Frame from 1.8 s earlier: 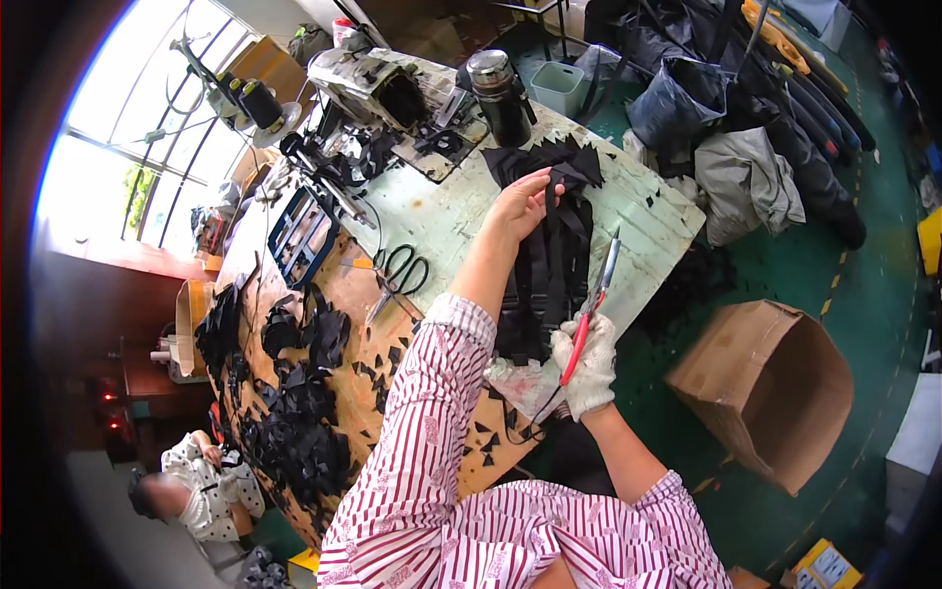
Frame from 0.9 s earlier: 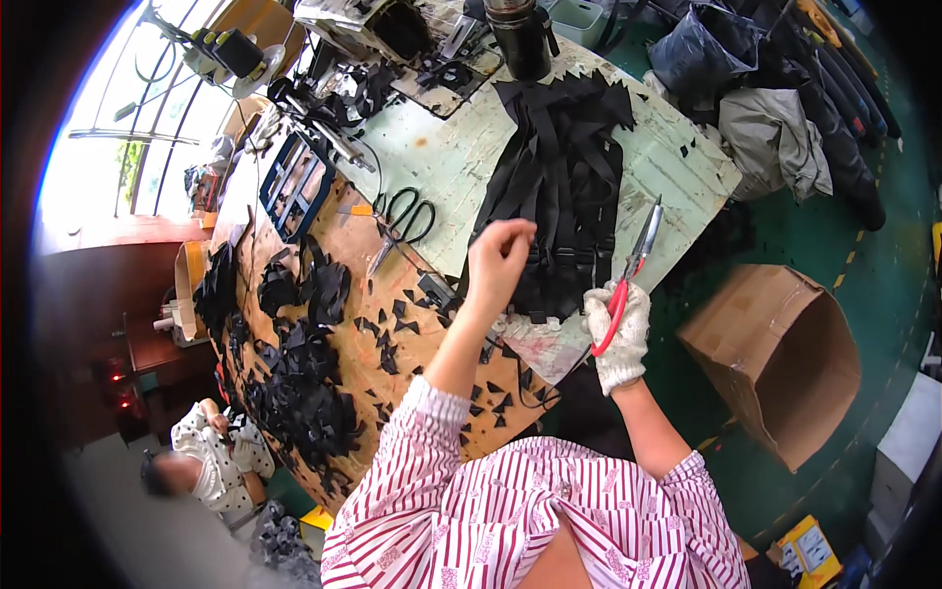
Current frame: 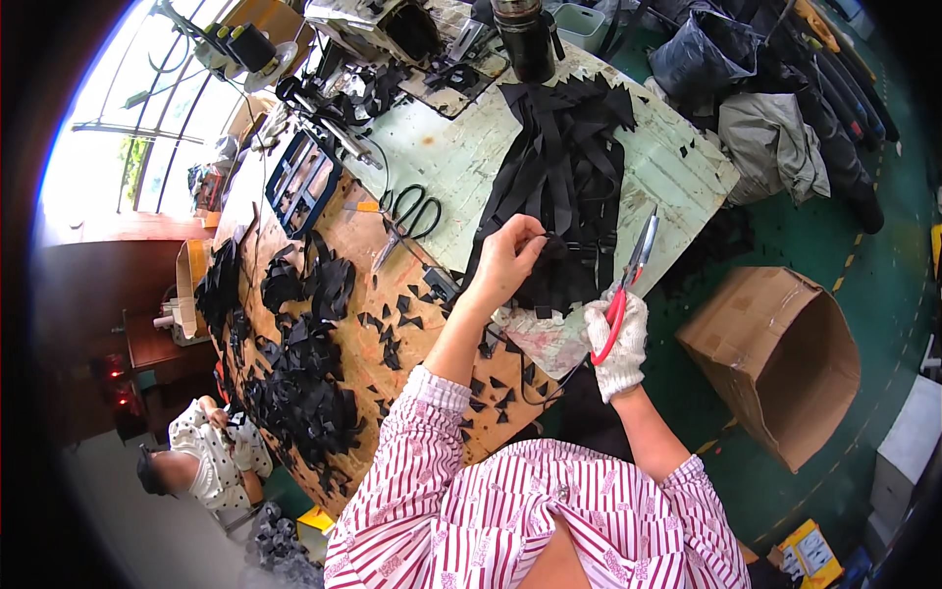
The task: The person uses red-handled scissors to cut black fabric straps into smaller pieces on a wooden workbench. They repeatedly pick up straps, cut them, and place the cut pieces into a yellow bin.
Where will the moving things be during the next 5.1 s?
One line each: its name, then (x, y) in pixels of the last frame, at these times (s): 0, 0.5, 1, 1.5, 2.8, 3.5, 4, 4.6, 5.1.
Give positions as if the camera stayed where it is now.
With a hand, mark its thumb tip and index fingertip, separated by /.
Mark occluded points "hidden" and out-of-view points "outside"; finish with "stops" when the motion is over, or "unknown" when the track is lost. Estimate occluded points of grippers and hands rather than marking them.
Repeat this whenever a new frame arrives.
red-handled scissors: (629, 280) (622, 281) (551, 312) (488, 342) (412, 367) (381, 406) (416, 435) (455, 475) (469, 466)
tangled heap of black straps: (306, 395) (306, 395) (306, 395) (306, 395) (306, 395) (314, 401) (348, 422) (359, 426) (359, 426)
left hand: (542, 240)/(540, 235) (519, 254)/(520, 239) (500, 417)/(504, 416) (498, 491)/(497, 488) (500, 487)/(506, 484) (327, 413)/(300, 409) (377, 439)/(353, 436) (355, 481)/(348, 490) (344, 495)/(344, 493)
right hand: (590, 313)/(608, 299) (586, 317)/(601, 312) (528, 361)/(545, 338) (485, 374)/(479, 345) (422, 397)/(419, 369) (393, 435)/(393, 415) (423, 456)/(421, 435) (464, 490)/(462, 477) (472, 486)/(473, 473)

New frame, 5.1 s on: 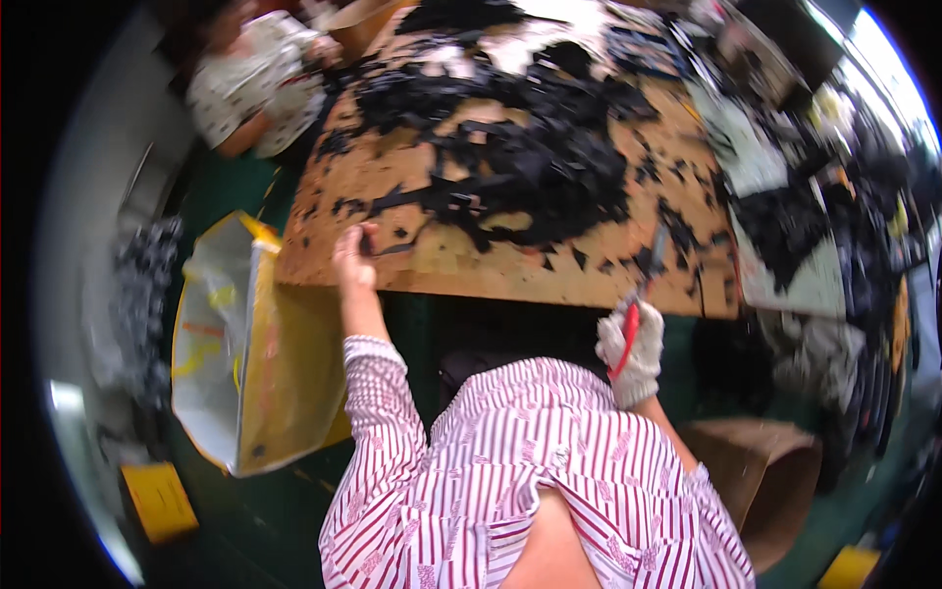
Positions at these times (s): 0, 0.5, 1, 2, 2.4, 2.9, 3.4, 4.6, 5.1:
red-handled scissors: (640, 292) (597, 284) (566, 290) (543, 303) (542, 300) (540, 303) (541, 302) (602, 281) (604, 289)
black straps with triangular ends: (374, 244) (380, 222) (490, 234) (513, 273) (516, 276) (514, 281) (517, 283) (464, 253) (497, 243)
left hand: (355, 228)/(355, 227) (377, 199)/(385, 194) (494, 250)/(496, 257) (504, 270)/(508, 280) (508, 273)/(513, 285) (508, 281)/(507, 294) (512, 286)/(512, 296) (466, 212)/(462, 204) (515, 241)/(502, 225)
right hand: (603, 321)/(624, 306) (574, 338)/(600, 319) (559, 346)/(578, 316) (544, 354)/(563, 314) (539, 351)/(557, 320) (538, 346)/(555, 320) (537, 344)/(551, 324) (587, 312)/(596, 305) (586, 321)/(599, 313)

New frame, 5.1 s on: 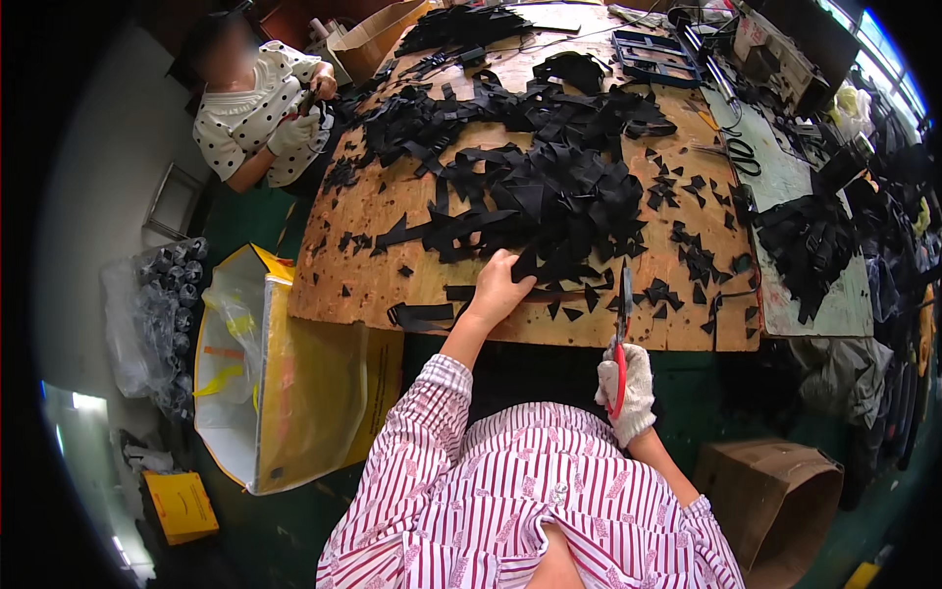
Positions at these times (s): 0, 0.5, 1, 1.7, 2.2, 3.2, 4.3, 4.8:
red-handled scissors: (620, 330) (640, 275) (628, 271) (598, 286) (582, 324) (567, 342) (607, 323) (603, 326)
black straps with triangular ends: (515, 271) (509, 310) (498, 299) (529, 306) (512, 301) (539, 324) (535, 322) (421, 256)
left hand: (529, 276)/(517, 259) (523, 323)/(525, 306) (504, 309)/(510, 289) (532, 318)/(543, 309) (508, 310)/(519, 311) (529, 326)/(533, 344) (524, 329)/(534, 339) (441, 260)/(445, 271)
right hand: (599, 363)/(614, 354) (597, 330)/(630, 296) (592, 314)/(603, 300) (566, 328)/(591, 304) (570, 380)/(591, 351) (564, 395)/(585, 337) (591, 358)/(601, 343) (594, 362)/(603, 349)

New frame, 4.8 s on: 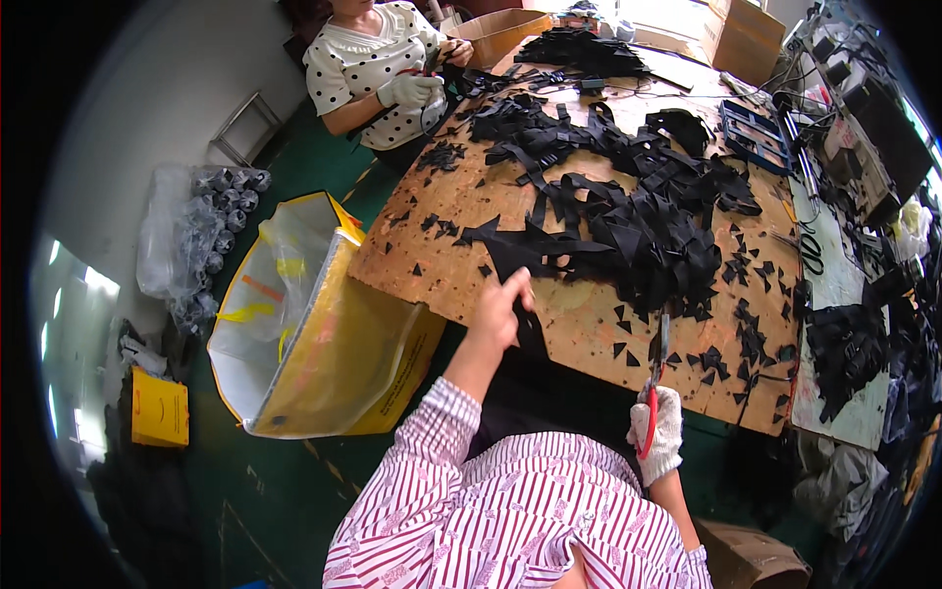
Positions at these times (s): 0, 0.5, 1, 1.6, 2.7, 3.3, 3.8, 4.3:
red-handled scissors: (655, 375) (655, 382) (638, 381) (647, 318) (650, 339) (625, 365) (605, 378) (605, 384)
black straps with triangular ends: (511, 261) (537, 233) (477, 261) (591, 373) (569, 366) (553, 349) (559, 354) (567, 364)
left hand: (529, 271)/(530, 282) (548, 243)/(543, 249) (493, 260)/(489, 247) (593, 383)/(599, 375) (577, 376)/(592, 363) (559, 356)/(572, 357) (565, 358)/(575, 358) (569, 366)/(574, 364)
right hand: (637, 407)/(648, 397) (636, 413)/(646, 404) (618, 419)/(633, 407) (626, 365)/(645, 342) (612, 368)/(646, 345) (605, 414)/(623, 388) (594, 428)/(621, 385) (591, 428)/(618, 383)

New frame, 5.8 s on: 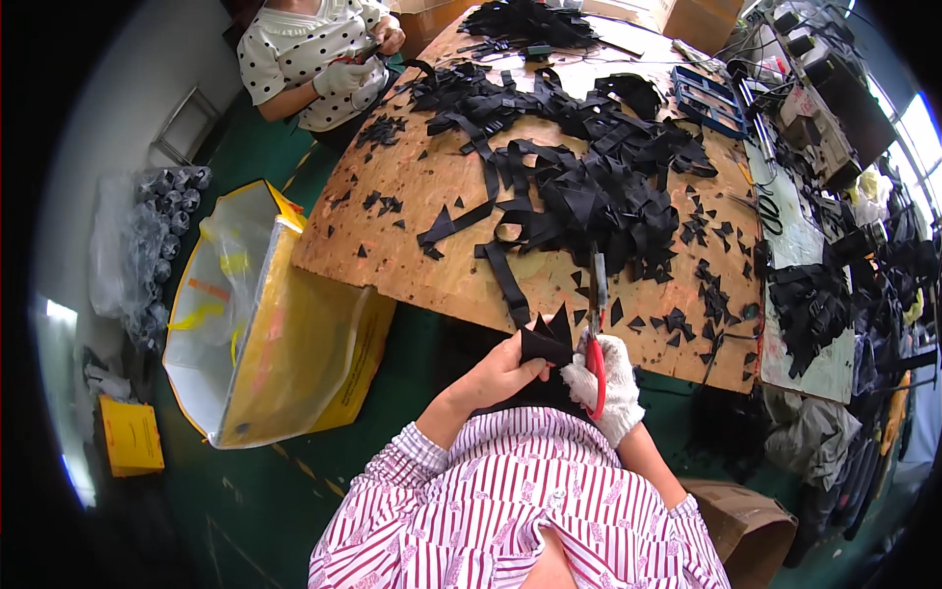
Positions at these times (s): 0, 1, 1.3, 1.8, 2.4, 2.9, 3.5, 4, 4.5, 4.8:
red-handled scissors: (596, 321) (632, 332) (632, 333) (639, 342) (613, 331) (591, 329) (588, 332) (585, 330) (581, 329) (614, 325)
black straps with triangular ends: (546, 343) (433, 233) (491, 248) (521, 240) (509, 216) (523, 265) (537, 282) (544, 297) (538, 309) (522, 310)
left hand: (547, 362)/(560, 349) (463, 264)/(451, 248) (516, 211)/(539, 189) (570, 198)/(576, 196) (541, 235)/(534, 219) (557, 285)/(552, 279) (553, 304)/(562, 307) (546, 317)/(557, 319) (538, 334)/(547, 330) (533, 331)/(535, 313)
right hand: (565, 372)/(589, 346) (600, 363)/(621, 352) (600, 365)/(621, 354) (608, 370)/(627, 360) (586, 369)/(611, 353) (572, 379)/(599, 347) (570, 379)/(590, 359) (568, 376)/(586, 360) (565, 375)/(579, 361) (595, 357)/(601, 350)

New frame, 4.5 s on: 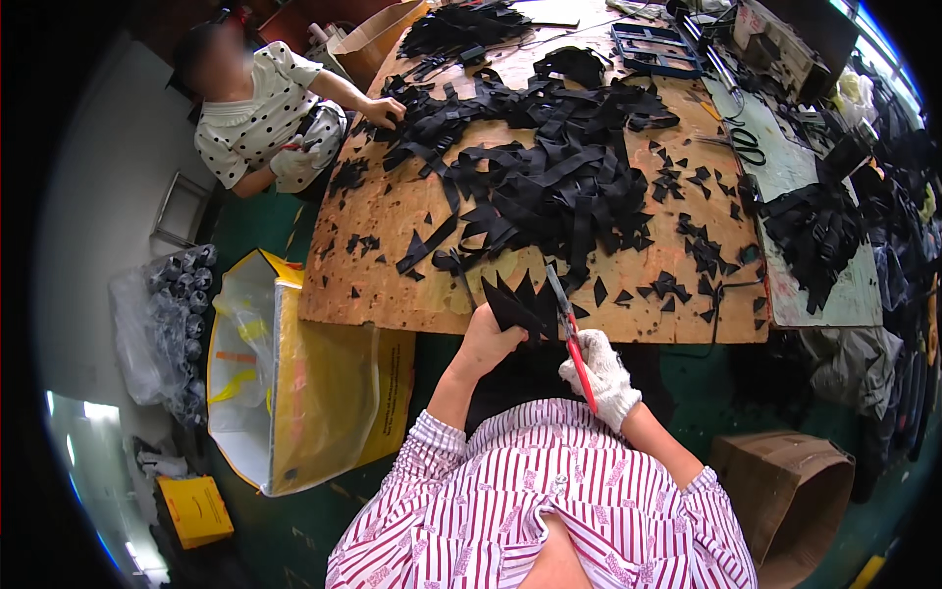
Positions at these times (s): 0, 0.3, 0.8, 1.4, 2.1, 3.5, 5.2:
red-handled scissors: (568, 317) (600, 304) (614, 308) (617, 311) (623, 312) (650, 275) (590, 321)
black straps with triangular ends: (518, 308) (504, 312) (417, 299) (517, 179) (470, 179) (540, 291) (542, 297)
left hand: (523, 331)/(531, 326) (519, 330)/(517, 311) (445, 301)/(440, 291) (528, 199)/(517, 184) (462, 143)/(474, 140) (558, 313)/(562, 312) (559, 302)/(558, 296)
right hand: (561, 365)/(575, 348) (587, 341)/(595, 332) (600, 344)/(610, 335) (601, 349)/(611, 340) (599, 349)/(615, 337) (610, 329)/(638, 301) (575, 375)/(599, 347)

